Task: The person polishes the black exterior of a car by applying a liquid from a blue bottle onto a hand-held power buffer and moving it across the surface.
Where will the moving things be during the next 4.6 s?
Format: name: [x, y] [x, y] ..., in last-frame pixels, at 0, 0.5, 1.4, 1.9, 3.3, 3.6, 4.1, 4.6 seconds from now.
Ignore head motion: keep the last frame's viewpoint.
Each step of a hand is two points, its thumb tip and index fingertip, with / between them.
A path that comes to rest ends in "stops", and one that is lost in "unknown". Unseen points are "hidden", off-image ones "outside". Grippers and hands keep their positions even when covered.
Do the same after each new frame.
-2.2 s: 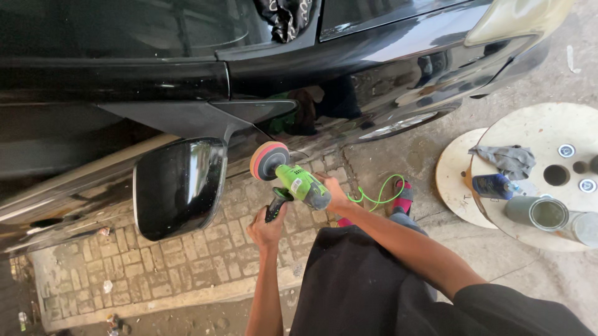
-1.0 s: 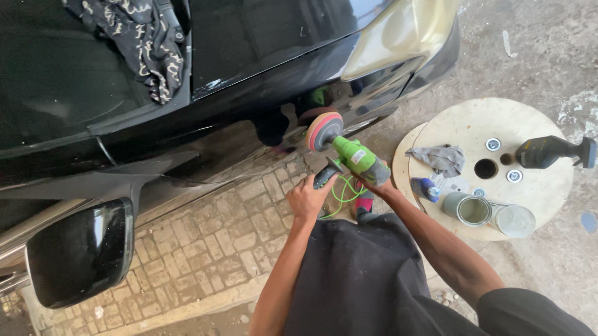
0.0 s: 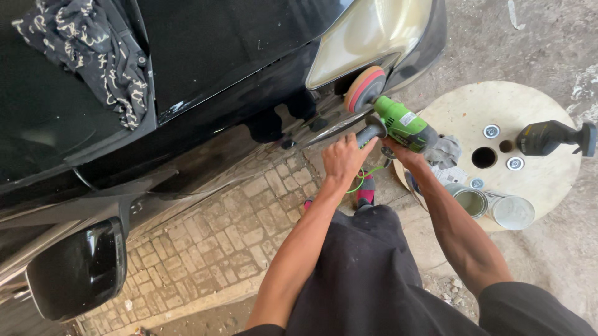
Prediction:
green power buffer with orange pad: [392, 114] [381, 122] [399, 99] [355, 121] [342, 136] [305, 160] [271, 172] [312, 151]
left hand: [376, 137]/[351, 141] [367, 145]/[343, 150] [384, 125]/[359, 125] [348, 150]/[324, 155] [324, 167]/[305, 169] [288, 189]/[271, 194] [259, 202]/[245, 210] [294, 181]/[275, 187]
right hand: [382, 140]/[385, 131] [369, 146]/[372, 133] [383, 126]/[387, 115] [352, 149]/[356, 132] [343, 158]/[348, 143] [311, 175]/[315, 167] [284, 187]/[286, 175] [318, 169]/[322, 161]

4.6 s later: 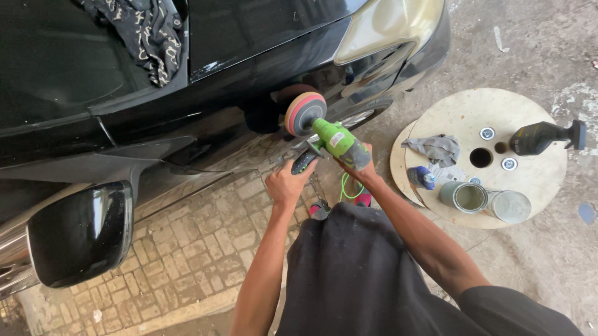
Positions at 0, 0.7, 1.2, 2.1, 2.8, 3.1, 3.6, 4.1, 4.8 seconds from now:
green power buffer with orange pad: [331, 135] [300, 148] [377, 113] [286, 172] [231, 194] [274, 170] [326, 141] [237, 179] [271, 159]
left hand: [315, 161]/[294, 167] [285, 175]/[270, 183] [360, 135]/[338, 130] [267, 199]/[252, 203] [222, 222]/[211, 230] [257, 200]/[240, 203] [300, 169]/[282, 167] [224, 209]/[213, 215] [256, 191]/[240, 201]
right hand: [334, 157]/[337, 149] [311, 170]/[313, 158] [372, 139]/[381, 122] [297, 192]/[300, 184] [248, 208]/[245, 197] [287, 189]/[288, 180] [330, 163]/[335, 153] [256, 198]/[261, 183] [291, 182]/[292, 171]

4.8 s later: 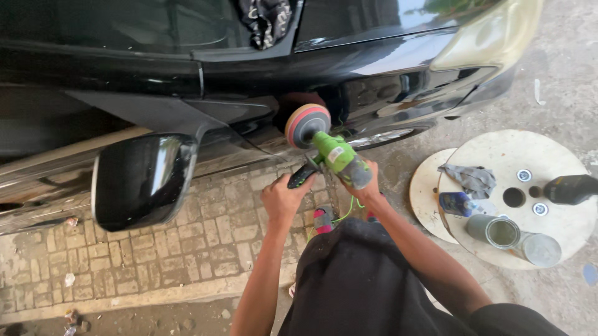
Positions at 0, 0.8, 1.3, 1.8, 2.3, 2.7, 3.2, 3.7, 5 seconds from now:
green power buffer with orange pad: [329, 147] [317, 144] [308, 141] [394, 128] [370, 162] [410, 200] [434, 230] [430, 204] [371, 215]
blue polish bottle with green label: [457, 203] [457, 203] [457, 203] [457, 203] [457, 203] [457, 203] [457, 203] [493, 189] [417, 184]
left hand: [314, 175]/[293, 184] [303, 173]/[282, 181] [293, 171]/[275, 176] [364, 152]/[341, 145] [384, 190]/[364, 170] [416, 225]/[413, 189] [427, 241]/[435, 224] [426, 223]/[442, 198] [384, 228]/[372, 181]
right hand: [337, 175]/[341, 165] [329, 166]/[330, 152] [321, 158]/[322, 141] [376, 163]/[394, 133] [376, 181]/[388, 166] [405, 225]/[424, 205] [463, 230]/[430, 236] [502, 192]/[490, 185] [437, 173]/[398, 176]

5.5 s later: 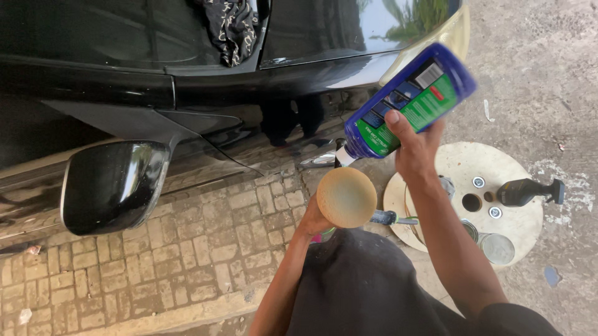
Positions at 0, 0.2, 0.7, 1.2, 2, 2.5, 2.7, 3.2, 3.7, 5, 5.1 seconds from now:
green power buffer with orange pad: [348, 199] [346, 194] [340, 186] [340, 186] [329, 169] [325, 165] [325, 163] [329, 173] [330, 171] [398, 195] [409, 204]
blue polish bottle with green label: [407, 103] [417, 113] [389, 111] [351, 111] [383, 92] [385, 107] [395, 102] [351, 113] [341, 101] [426, 220] [429, 221]
left hand: [353, 221]/[347, 182] [351, 220]/[344, 179] [345, 209]/[338, 173] [349, 208]/[336, 162] [341, 198]/[334, 167] [337, 195]/[331, 164] [339, 193]/[332, 164] [340, 193]/[332, 165] [341, 195]/[332, 162] [391, 216]/[397, 199] [401, 225]/[409, 205]
right hand: [396, 118]/[412, 96] [379, 132]/[415, 103] [355, 137]/[373, 112] [327, 135]/[336, 116] [356, 106]/[369, 91] [357, 123]/[370, 110] [362, 124]/[378, 101] [322, 142]/[332, 120] [313, 129]/[322, 109] [429, 228]/[438, 218] [433, 229]/[441, 220]

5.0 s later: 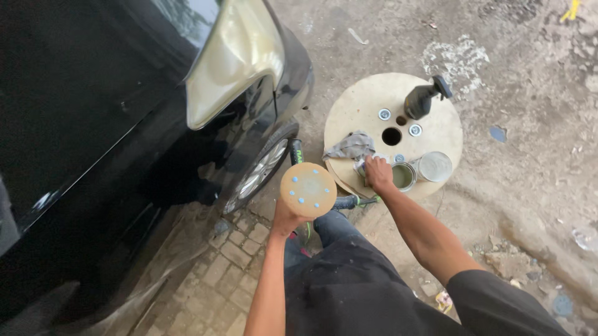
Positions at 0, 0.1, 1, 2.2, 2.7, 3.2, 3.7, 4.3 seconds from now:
green power buffer with orange pad: [308, 191] [323, 191] [205, 250] [208, 223] [255, 161] [262, 168] [237, 209] [205, 254]
left hand: [315, 216]/[311, 194] [328, 216]/[324, 192] [210, 314]/[169, 311] [205, 256]/[198, 250] [230, 207]/[226, 203] [241, 212]/[237, 206] [229, 251]/[222, 246] [205, 282]/[200, 283]
right hand: [370, 176]/[371, 163] [373, 176]/[374, 163] [248, 261]/[229, 237] [226, 238]/[215, 221] [275, 184]/[275, 175] [270, 187]/[270, 177] [255, 224]/[251, 211] [224, 267]/[212, 249]

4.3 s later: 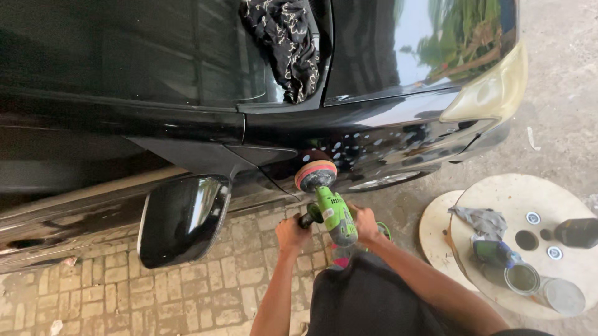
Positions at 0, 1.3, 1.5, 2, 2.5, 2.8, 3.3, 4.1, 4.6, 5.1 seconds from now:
green power buffer with orange pad: [330, 203] [293, 203] [307, 201] [333, 192] [278, 197] [301, 196] [325, 200] [316, 203] [364, 192] [312, 209]
left hand: [309, 224]/[303, 221] [281, 224]/[275, 224] [293, 223]/[286, 221] [309, 216]/[302, 212] [266, 225]/[263, 224] [284, 223]/[279, 223] [301, 225]/[294, 222] [298, 227]/[291, 223] [333, 215]/[326, 209] [291, 231]/[285, 228]
right hand: [341, 224]/[342, 204] [312, 221]/[309, 200] [324, 225]/[323, 203] [340, 212]/[343, 194] [294, 217]/[294, 198] [310, 220]/[315, 200] [332, 221]/[334, 200] [327, 219]/[327, 201] [366, 212]/[369, 201] [323, 224]/[322, 208]

